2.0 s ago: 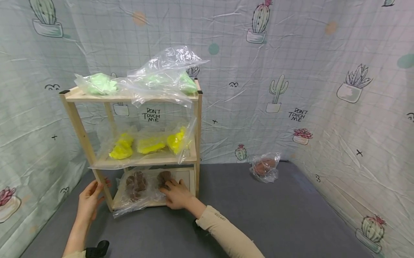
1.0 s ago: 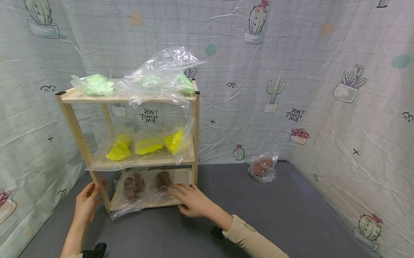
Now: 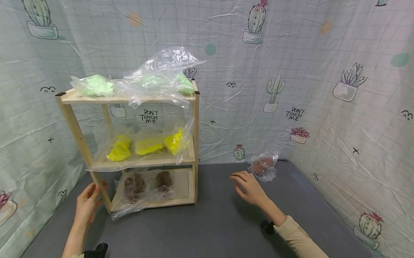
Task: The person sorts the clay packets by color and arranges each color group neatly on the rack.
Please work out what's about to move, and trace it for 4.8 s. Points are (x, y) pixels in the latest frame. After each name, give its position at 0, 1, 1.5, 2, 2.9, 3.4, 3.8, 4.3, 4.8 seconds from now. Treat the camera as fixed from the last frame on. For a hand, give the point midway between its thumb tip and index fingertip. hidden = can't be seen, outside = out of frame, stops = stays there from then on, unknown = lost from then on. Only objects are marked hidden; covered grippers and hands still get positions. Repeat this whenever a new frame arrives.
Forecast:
brown clay packet in clear plastic bag: (263, 166) (263, 166) (262, 166) (262, 166) (263, 168) (263, 174) (260, 177) (255, 182) (247, 188)
right hand: (231, 182) (258, 169) (256, 168) (254, 172) (255, 175) (255, 180) (253, 185) (249, 194) (242, 202)

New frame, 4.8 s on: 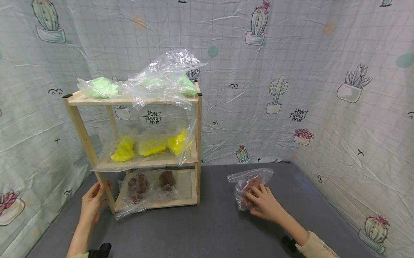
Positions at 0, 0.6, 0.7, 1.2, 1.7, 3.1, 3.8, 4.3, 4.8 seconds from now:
brown clay packet in clear plastic bag: (250, 189) (237, 197) (234, 198) (220, 199) (203, 200) (175, 181) (178, 178) (181, 178) (185, 180)
right hand: (245, 203) (234, 215) (232, 216) (220, 218) (205, 222) (169, 198) (175, 188) (179, 187) (180, 194)

